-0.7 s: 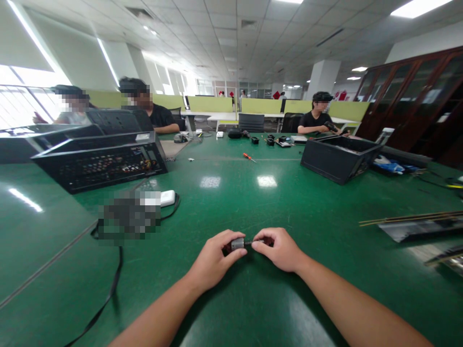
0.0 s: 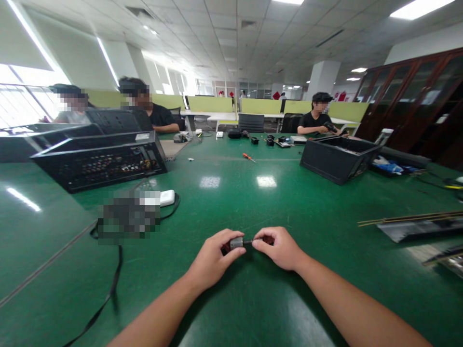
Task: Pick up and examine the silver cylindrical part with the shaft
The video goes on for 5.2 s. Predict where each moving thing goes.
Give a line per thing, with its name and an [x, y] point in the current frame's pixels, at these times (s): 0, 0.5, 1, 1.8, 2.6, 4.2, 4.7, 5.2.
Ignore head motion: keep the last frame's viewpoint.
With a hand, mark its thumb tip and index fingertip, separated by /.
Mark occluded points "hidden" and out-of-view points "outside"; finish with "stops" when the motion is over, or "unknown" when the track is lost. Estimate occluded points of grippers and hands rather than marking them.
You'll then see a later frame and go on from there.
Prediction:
dark red and black sleeve piece: [266, 240] [267, 239] [268, 238] [272, 235] [283, 226] [101, 284] [162, 267] [215, 252]
right hand: [254, 244]/[253, 247] [255, 242]/[254, 246] [255, 242]/[255, 245] [259, 238]/[258, 242] [271, 229]/[271, 231] [83, 304]/[94, 287] outside/[66, 326] [236, 246]/[214, 268]

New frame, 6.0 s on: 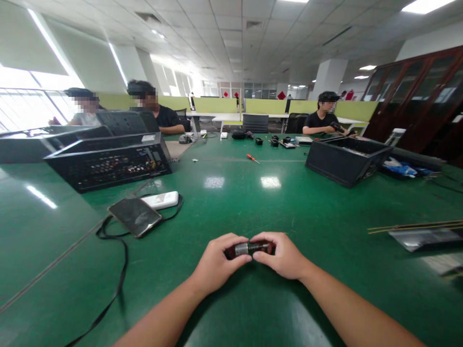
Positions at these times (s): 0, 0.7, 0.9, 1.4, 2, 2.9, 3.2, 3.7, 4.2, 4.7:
dark red and black sleeve piece: [263, 248] [265, 249] [265, 249] [266, 248] [266, 248] [267, 246] [268, 246] [269, 245] stops
right hand: [255, 256]/[250, 246] [254, 255]/[249, 254] [254, 254]/[250, 253] [254, 253]/[251, 253] [255, 253]/[251, 253] [256, 252]/[253, 252] [256, 251]/[254, 252] [258, 251]/[255, 252] stops

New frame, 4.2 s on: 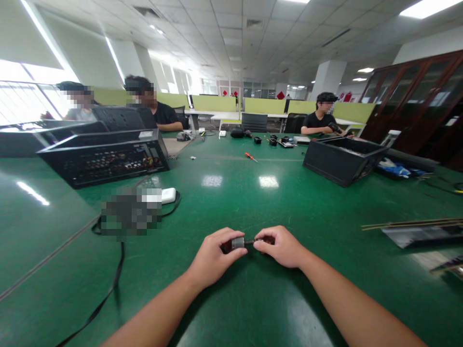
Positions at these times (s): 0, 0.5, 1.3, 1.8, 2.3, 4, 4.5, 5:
silver cylindrical part with shaft: [238, 243] [237, 242] [236, 241] [236, 242] [235, 241] hidden hidden [188, 312]
dark red and black sleeve piece: [267, 240] [268, 239] [270, 237] [273, 236] [277, 235] [81, 311] hidden hidden
right hand: [255, 246]/[253, 247] [256, 245]/[254, 247] [259, 244]/[257, 245] [261, 243]/[260, 245] [267, 241]/[266, 242] [61, 333]/[72, 312] outside/[45, 344] [207, 290]/[200, 276]

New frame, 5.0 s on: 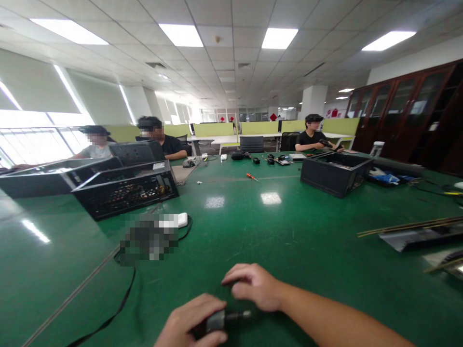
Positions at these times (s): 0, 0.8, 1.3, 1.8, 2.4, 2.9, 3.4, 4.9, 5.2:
silver cylindrical part with shaft: [216, 322] [252, 260] [254, 262] [254, 262] [253, 261] stops
left hand: [223, 339]/[228, 310] [260, 267]/[260, 257] [262, 269]/[262, 259] [262, 269]/[262, 258] [261, 268]/[262, 258] stops
right hand: [231, 299]/[221, 291] [267, 265]/[261, 256] [266, 267]/[261, 264] [266, 267]/[262, 263] [266, 266]/[263, 264] [267, 265]/[264, 263] [268, 264]/[266, 264] [270, 262]/[268, 262] [270, 261]/[268, 261]

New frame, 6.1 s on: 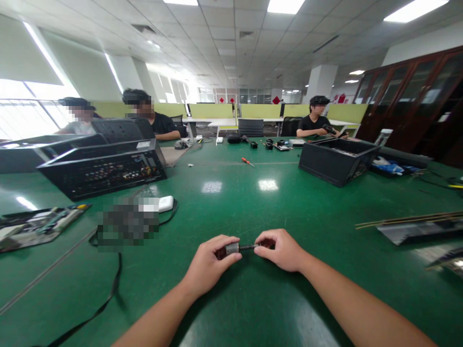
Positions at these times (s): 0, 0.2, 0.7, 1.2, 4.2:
silver cylindrical part with shaft: [232, 249] [232, 248] [231, 248] [230, 248] [136, 305]
right hand: [255, 251]/[253, 249] [256, 250]/[254, 249] [257, 250]/[255, 249] [258, 249]/[256, 249] [165, 310]/[171, 264]

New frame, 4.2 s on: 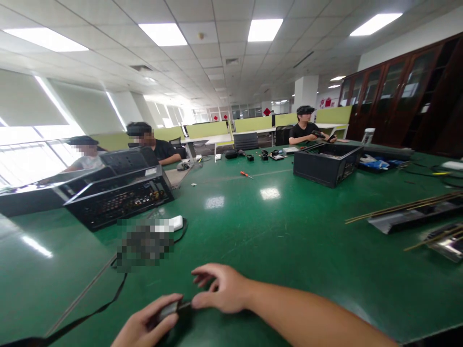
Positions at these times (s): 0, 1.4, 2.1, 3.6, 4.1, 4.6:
silver cylindrical part with shaft: [169, 310] [249, 258] [248, 261] [247, 258] stops
left hand: [192, 303]/[195, 290] [257, 266]/[257, 253] [257, 267]/[259, 260] [254, 262]/[257, 255] stops
right hand: [193, 310]/[192, 273] [261, 263]/[255, 260] [261, 263]/[257, 261] [263, 260]/[260, 258] stops

